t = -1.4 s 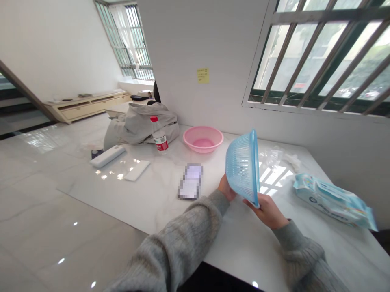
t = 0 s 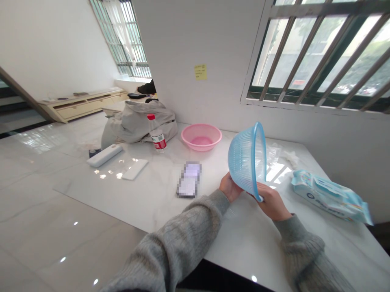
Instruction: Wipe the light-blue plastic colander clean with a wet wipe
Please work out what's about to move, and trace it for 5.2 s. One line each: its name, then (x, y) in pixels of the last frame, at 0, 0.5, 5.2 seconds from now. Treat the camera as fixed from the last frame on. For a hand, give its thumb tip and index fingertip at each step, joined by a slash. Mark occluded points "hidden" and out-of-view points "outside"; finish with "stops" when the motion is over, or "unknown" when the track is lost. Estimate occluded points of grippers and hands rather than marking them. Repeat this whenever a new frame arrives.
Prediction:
right hand: (255, 193)/(241, 187) (249, 193)/(246, 195) (248, 200)/(253, 204)

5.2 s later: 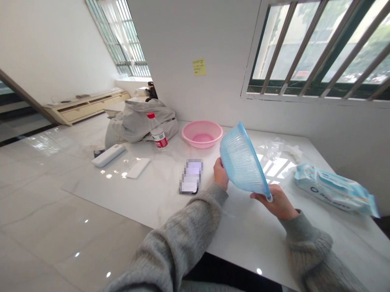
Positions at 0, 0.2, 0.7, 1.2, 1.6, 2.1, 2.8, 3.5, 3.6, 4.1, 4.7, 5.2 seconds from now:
light-blue plastic colander: (244, 161) (246, 161) (245, 162) (256, 153) (255, 156) (262, 153) (263, 154) (267, 150) (266, 151) (266, 150) (270, 161) (269, 170)
white wet wipe: hidden hidden hidden hidden hidden hidden hidden hidden hidden hidden (289, 191) (302, 196)
right hand: (250, 195)/(255, 199) (252, 195)/(256, 199) (252, 196)/(256, 202) (256, 187)/(253, 185) (256, 188)/(259, 191) (259, 186)/(266, 191) (260, 183)/(263, 190) (267, 186)/(251, 175) (265, 186)/(250, 175) (261, 182)/(259, 181) (305, 168)/(295, 165) (311, 169)/(302, 161)

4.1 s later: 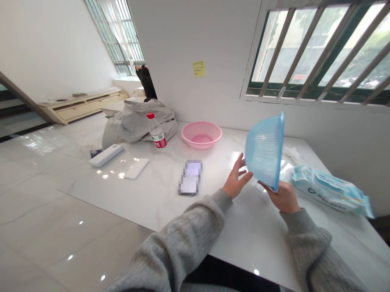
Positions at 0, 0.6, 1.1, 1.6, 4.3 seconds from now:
light-blue plastic colander: (265, 152) (269, 162) (268, 171) (265, 161) (268, 190)
white wet wipe: hidden (288, 192) (300, 197) (282, 182) (230, 167)
left hand: (251, 172)/(243, 153) (227, 159)/(239, 160) (229, 157)/(235, 161) (278, 203)/(285, 194) (231, 160)/(243, 162)
right hand: (260, 184)/(258, 182) (303, 169)/(293, 166) (309, 170)/(300, 163) (303, 171)/(289, 162) (291, 177)/(300, 176)

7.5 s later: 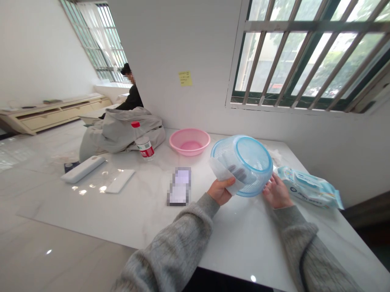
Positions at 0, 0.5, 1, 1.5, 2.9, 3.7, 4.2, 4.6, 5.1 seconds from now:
light-blue plastic colander: (243, 165) (234, 160) (234, 162) (237, 165) (243, 172) (241, 170) (240, 170) (232, 164) (234, 165)
white wet wipe: (224, 176) (224, 176) (228, 178) (234, 177) (221, 180) (222, 181) (220, 179) (226, 179) (227, 179)
left hand: (236, 179)/(235, 165) (236, 176)/(237, 168) (241, 178)/(238, 166) (234, 175)/(235, 164) (213, 162)/(225, 161) (213, 162)/(224, 160) (210, 161)/(221, 159) (211, 161)/(225, 156) (210, 162)/(227, 157)
right hand: (270, 172)/(264, 171) (242, 183)/(242, 172) (244, 180)/(243, 173) (250, 179)/(249, 170) (264, 177)/(265, 173) (261, 179)/(262, 174) (264, 175)/(261, 174) (251, 180)/(249, 176) (253, 182)/(250, 176)

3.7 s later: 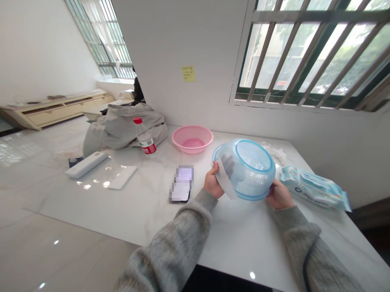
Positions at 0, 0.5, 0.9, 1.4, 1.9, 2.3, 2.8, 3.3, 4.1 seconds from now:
light-blue plastic colander: (244, 169) (243, 168) (236, 162) (237, 164) (236, 164) (235, 163) (233, 158) (235, 161) (235, 163)
left hand: (216, 160)/(227, 158) (213, 159)/(224, 157) (214, 159)/(228, 155) (213, 160)/(231, 156) (227, 167)/(231, 160) (221, 162)/(228, 156) (226, 163)/(230, 157) (214, 158)/(223, 154) (216, 159)/(226, 156)
right hand: (265, 178)/(265, 174) (267, 175)/(265, 174) (254, 179)/(252, 175) (257, 181)/(254, 176) (255, 182)/(253, 176) (255, 181)/(252, 176) (258, 175)/(254, 170) (258, 176)/(254, 172) (256, 177)/(250, 172)

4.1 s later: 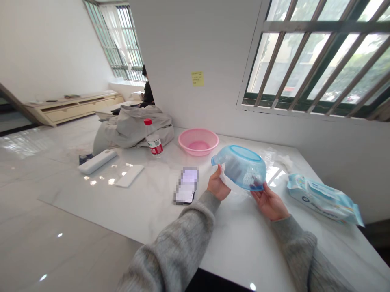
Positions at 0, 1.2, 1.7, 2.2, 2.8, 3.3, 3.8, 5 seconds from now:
white wet wipe: (229, 180) (227, 174) (227, 174) (232, 177) (236, 180) (246, 183) (244, 182) (239, 181)
left hand: (221, 163)/(232, 160) (229, 167)/(228, 163) (226, 164)/(228, 160) (231, 167)/(232, 166) (239, 174)/(240, 176) (247, 182)/(247, 173) (243, 177)/(240, 169) (235, 168)/(233, 165)
right hand: (261, 182)/(256, 177) (259, 183)/(252, 180) (260, 184)/(252, 183) (253, 188)/(249, 194) (251, 191)/(255, 190) (260, 187)/(261, 181) (279, 183)/(282, 176) (273, 183)/(272, 177)

